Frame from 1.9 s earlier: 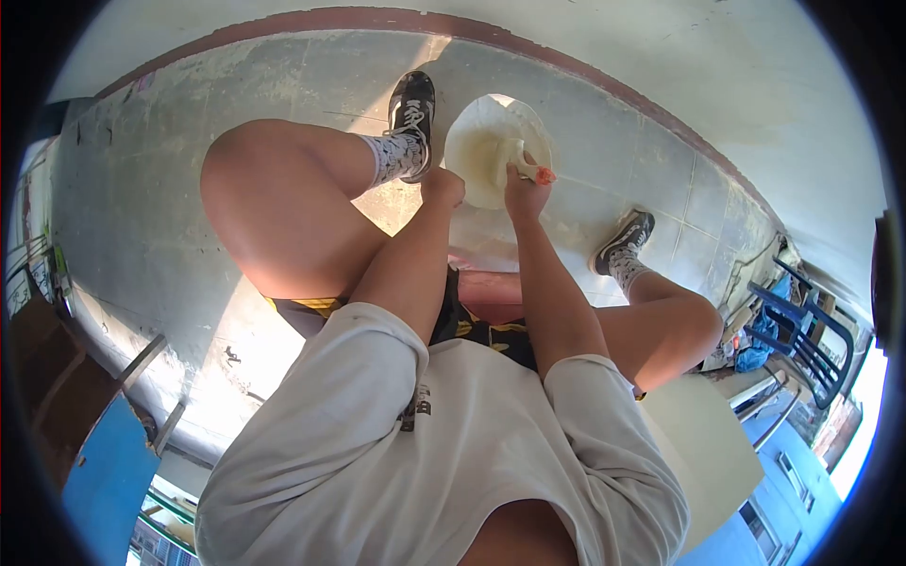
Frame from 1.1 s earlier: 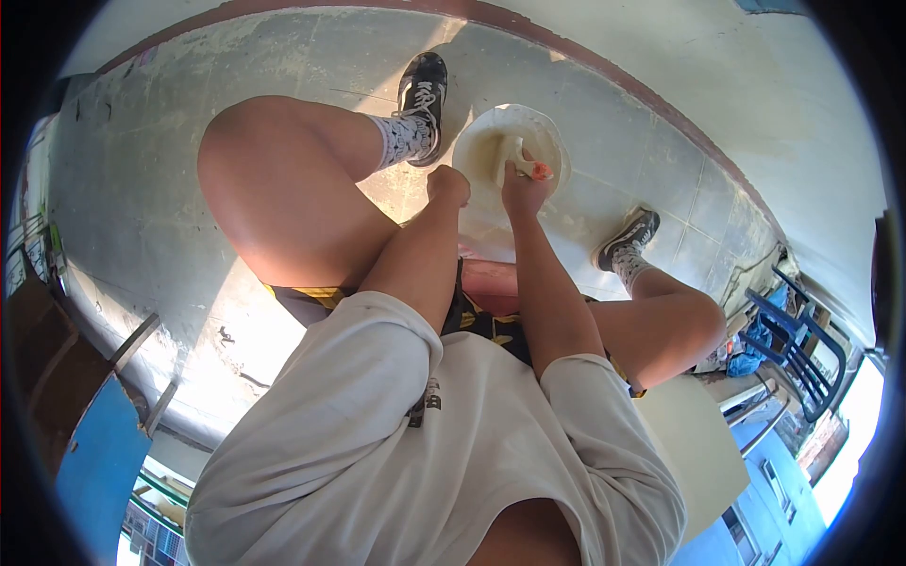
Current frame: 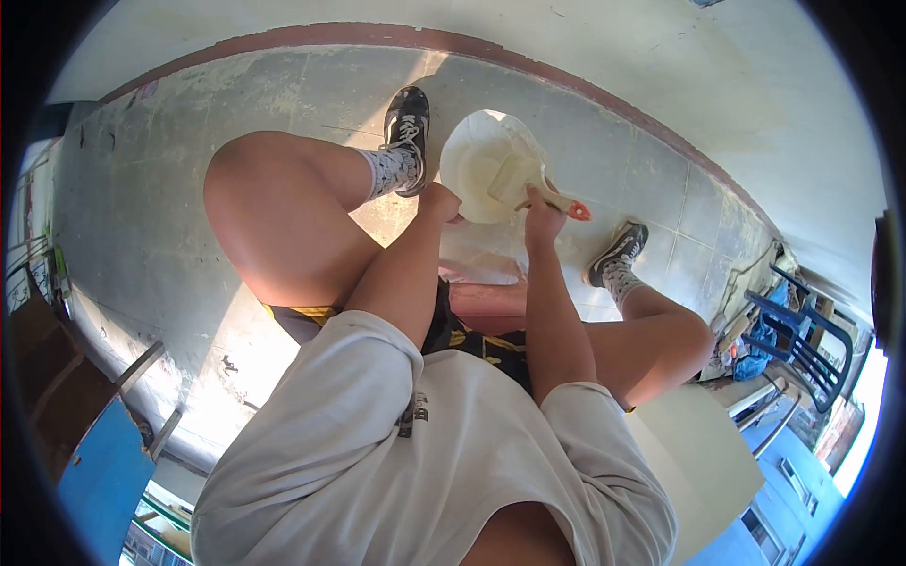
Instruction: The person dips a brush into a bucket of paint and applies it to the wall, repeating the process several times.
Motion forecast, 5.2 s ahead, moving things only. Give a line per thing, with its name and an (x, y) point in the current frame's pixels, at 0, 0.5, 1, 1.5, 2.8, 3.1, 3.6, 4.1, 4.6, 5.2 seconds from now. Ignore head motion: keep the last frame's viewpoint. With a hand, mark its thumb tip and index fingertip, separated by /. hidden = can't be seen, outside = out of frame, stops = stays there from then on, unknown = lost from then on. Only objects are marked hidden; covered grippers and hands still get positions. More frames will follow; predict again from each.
wide paintbrush with orange-tipped handle: (532, 185) (523, 177) (522, 180) (542, 195) (758, 162) (751, 163) (770, 159) (759, 163) (739, 176) (733, 178)
left hand: (459, 201)/(455, 205) (461, 200)/(451, 206) (466, 200)/(448, 199) (510, 85)/(499, 62) (585, 112)/(572, 93) (581, 109)/(570, 90) (594, 114)/(581, 94) (591, 113)/(578, 93) (582, 111)/(572, 94) (581, 109)/(572, 91)
right hand: (531, 185)/(540, 176) (517, 178)/(531, 162) (516, 184)/(529, 171) (548, 195)/(545, 186) (761, 168)/(758, 169) (754, 160)/(756, 166) (773, 167)/(770, 168) (766, 168)/(761, 170) (743, 177)/(739, 180) (738, 178)/(738, 183)

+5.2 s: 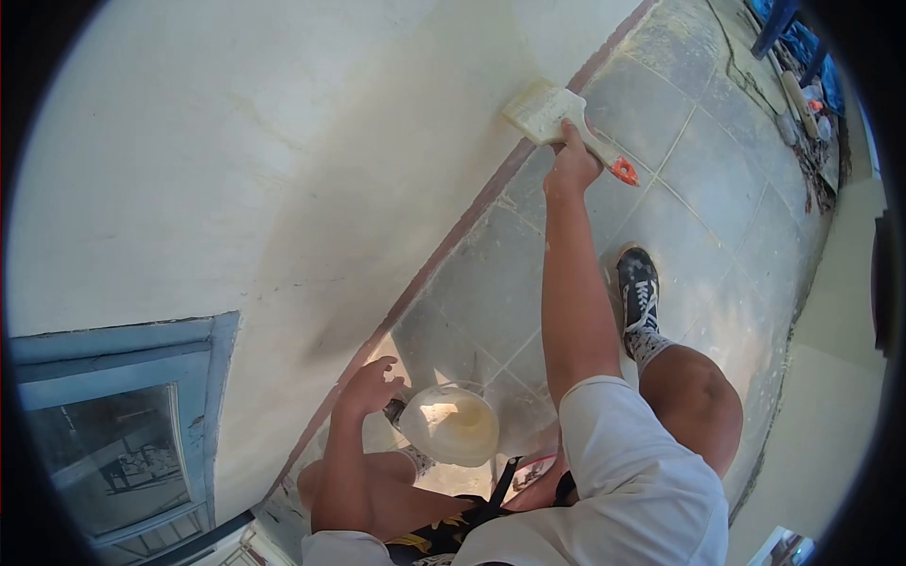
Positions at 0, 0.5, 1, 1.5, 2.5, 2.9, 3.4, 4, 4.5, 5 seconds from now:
wide paintbrush with orange-tipped handle: (563, 122) (592, 86) (600, 65) (562, 105) (495, 494) (494, 477) (505, 457) (513, 447) (520, 449) (490, 423)
small white paint bucket: (450, 423) (450, 423) (450, 423) (450, 423) (453, 419) (463, 398) (469, 392) (480, 380) (491, 380) (494, 378)
left hand: (403, 379)/(394, 359) (403, 380)/(393, 361) (406, 381)/(398, 361) (381, 420)/(369, 399) (417, 463)/(389, 461) (443, 450)/(441, 443) (445, 439)/(447, 429) (456, 430)/(459, 419) (461, 435)/(464, 421) (464, 433)/(463, 417)
right hand: (563, 117)/(576, 108) (590, 76)/(606, 73) (597, 54)/(619, 50) (568, 105)/(577, 94) (492, 505)/(501, 477) (488, 485)/(493, 459) (496, 464)/(502, 437) (503, 454)/(510, 427) (509, 455)/(517, 427) (484, 430)/(487, 410)

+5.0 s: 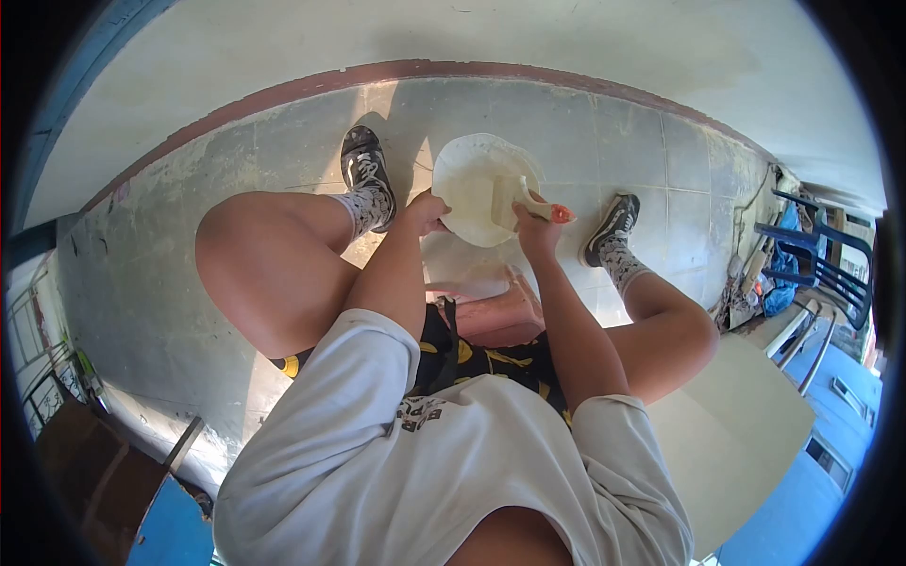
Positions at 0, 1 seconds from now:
wide paintbrush with orange-tipped handle: (522, 204) (562, 218)
right hand: (515, 206)/(525, 192) (557, 216)/(567, 201)

